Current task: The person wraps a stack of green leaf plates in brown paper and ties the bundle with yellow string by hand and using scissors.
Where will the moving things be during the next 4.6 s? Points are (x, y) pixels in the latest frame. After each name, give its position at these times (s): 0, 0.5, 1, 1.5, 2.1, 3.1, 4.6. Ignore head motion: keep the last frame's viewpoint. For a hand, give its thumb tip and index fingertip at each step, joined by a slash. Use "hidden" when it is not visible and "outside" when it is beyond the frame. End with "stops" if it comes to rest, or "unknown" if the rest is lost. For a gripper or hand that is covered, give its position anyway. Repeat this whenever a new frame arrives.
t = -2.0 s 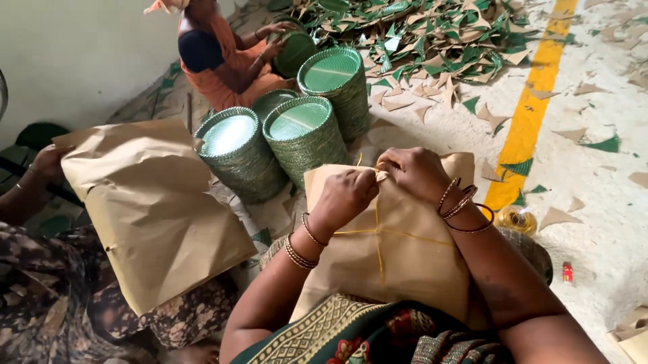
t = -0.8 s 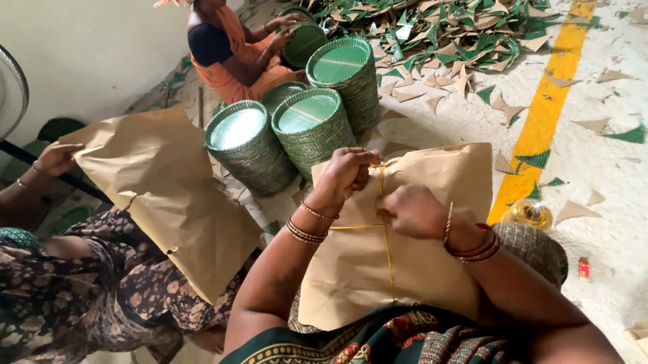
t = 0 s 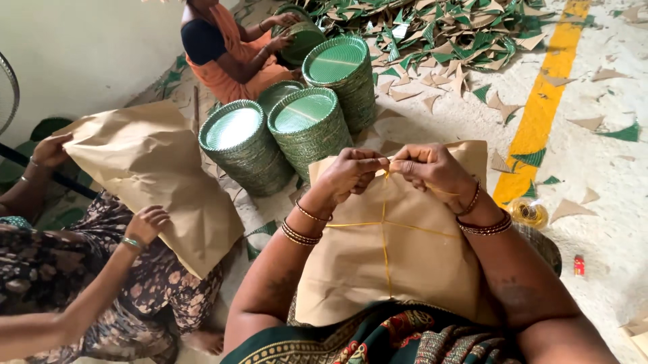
left hand: (383, 161)/(384, 168) (388, 170)/(389, 174) (375, 158)/(376, 164) (378, 165)/(377, 169) (380, 168)/(378, 173) (383, 165)/(379, 171) (375, 175)/(369, 176)
right hand: (396, 167)/(393, 173) (402, 155)/(397, 160) (398, 150)/(404, 138) (387, 178)/(373, 151) (387, 178)/(385, 175) (388, 177)/(384, 176) (426, 136)/(421, 143)

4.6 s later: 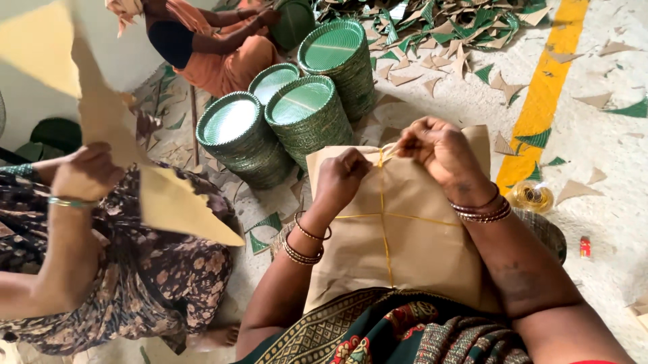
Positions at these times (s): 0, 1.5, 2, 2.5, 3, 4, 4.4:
left hand: (371, 164)/(366, 165) (367, 159)/(366, 170) (372, 165)/(363, 165) (363, 174)/(355, 165) (375, 181)/(384, 183) (368, 169)/(365, 162) (373, 171)/(373, 165)
right hand: (422, 122)/(418, 129) (419, 112)/(415, 121) (367, 142)/(367, 132) (380, 160)/(380, 162) (371, 158)/(369, 158) (372, 151)/(375, 157) (375, 152)/(375, 157)

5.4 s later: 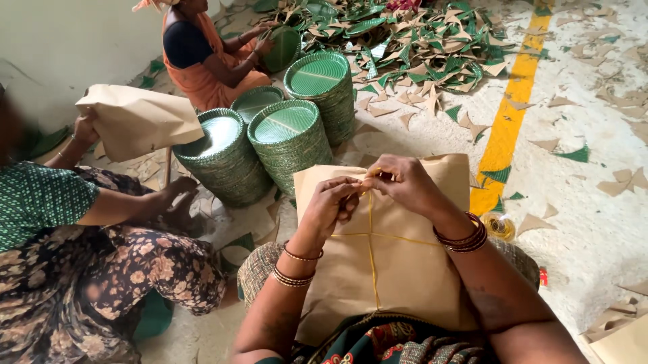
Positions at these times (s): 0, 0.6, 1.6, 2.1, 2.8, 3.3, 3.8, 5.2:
left hand: (354, 183)/(360, 190) (339, 198)/(340, 196) (348, 167)/(346, 181) (374, 197)/(373, 194) (355, 170)/(355, 176) (358, 181)/(363, 183) (364, 183)/(363, 176) (346, 172)/(347, 167)
right hand: (364, 187)/(369, 181) (393, 157)/(402, 153) (384, 151)/(385, 160) (386, 151)/(385, 152) (369, 180)/(367, 172) (369, 190)/(369, 188) (373, 165)/(373, 167) (396, 209)/(403, 209)

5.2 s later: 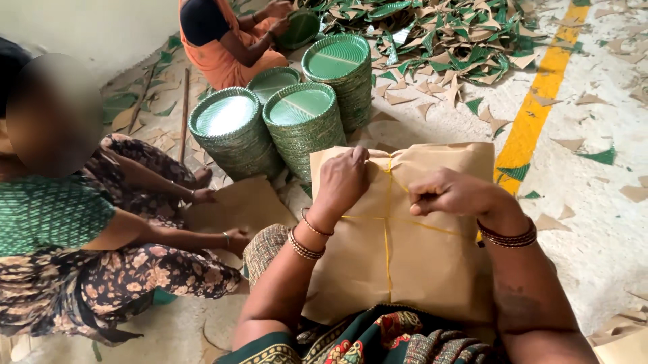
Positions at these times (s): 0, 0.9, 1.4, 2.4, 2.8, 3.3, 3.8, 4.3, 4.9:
stack of green leaf plates wrapped in brown paper: (398, 229) (398, 229) (398, 229) (415, 164) (416, 132) (408, 140) (407, 140) (410, 139) (416, 128)
yellow string: (388, 213) (386, 213) (388, 210) (413, 112) (422, 79) (440, 103) (422, 93) (414, 93) (414, 90)
left hand: (364, 163)/(365, 158) (374, 124)/(375, 135) (388, 120)/(386, 119) (331, 183)/(325, 166) (335, 190)/(336, 190) (340, 195)/(341, 206) (356, 200)/(348, 197) (333, 94)/(331, 87) (409, 109)/(397, 83)
right hand: (413, 205)/(421, 206) (433, 155)/(428, 169) (403, 174)/(410, 187) (441, 147)/(446, 139) (439, 114)/(443, 104) (459, 117)/(456, 107) (460, 141)/(459, 129) (489, 90)/(494, 82) (434, 109)/(456, 83)

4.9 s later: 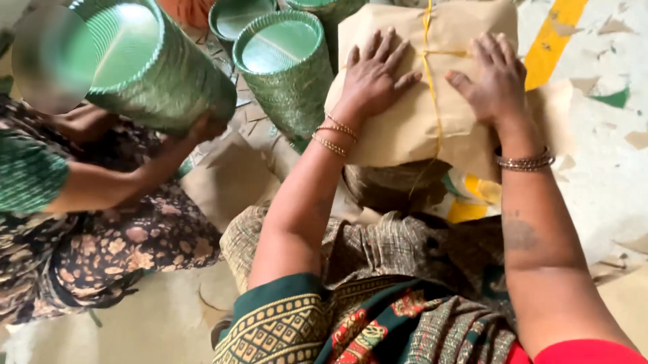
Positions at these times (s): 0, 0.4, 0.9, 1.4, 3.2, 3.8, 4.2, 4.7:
stack of green leaf plates wrapped in brown paper: (423, 101) (427, 102) (425, 116) (321, 153) (460, 104) (418, 102) (400, 107) (396, 92)
yellow string: (424, 53) (423, 49) (428, 62) (250, 111) (461, 91) (442, 58) (400, 62) (391, 49)
left hand: (417, 78)/(403, 42) (409, 74)/(397, 42) (322, 90)/(318, 68) (260, 162)/(277, 153) (226, 224)/(232, 220) (387, 190)/(388, 200) (305, 32)/(320, 38) (363, 68)/(379, 66)
right hand: (447, 78)/(474, 43) (474, 72)/(488, 51) (508, 86)/(480, 83) (440, 111)/(412, 120) unknown

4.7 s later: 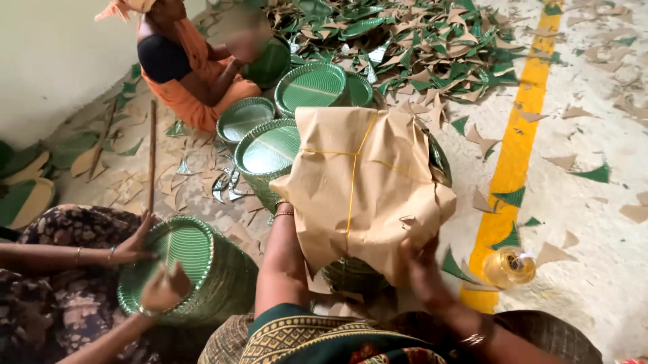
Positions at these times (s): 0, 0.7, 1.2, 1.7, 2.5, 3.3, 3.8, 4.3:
stack of green leaf plates wrapped in brown paper: (367, 192) (375, 233) (373, 250) (373, 257) (388, 247) (378, 248) (379, 248) (382, 243)
yellow string: (356, 155) (367, 202) (363, 216) (369, 224) (369, 223) (366, 227) (366, 232) (377, 225)
left hand: (333, 173)/(350, 166) (327, 279)/(319, 255) (239, 232)/(247, 218) (268, 213)/(265, 203) (350, 235)/(315, 198) (349, 228)/(319, 189) (348, 228)/(320, 190) (350, 231)/(342, 201)
right hand: (416, 230)/(437, 210) (472, 166)/(448, 163) (424, 228)/(438, 195) (446, 236)/(444, 218) (453, 231)/(446, 218) (377, 302)/(377, 297) (390, 303)/(388, 306) (426, 329)/(425, 311)

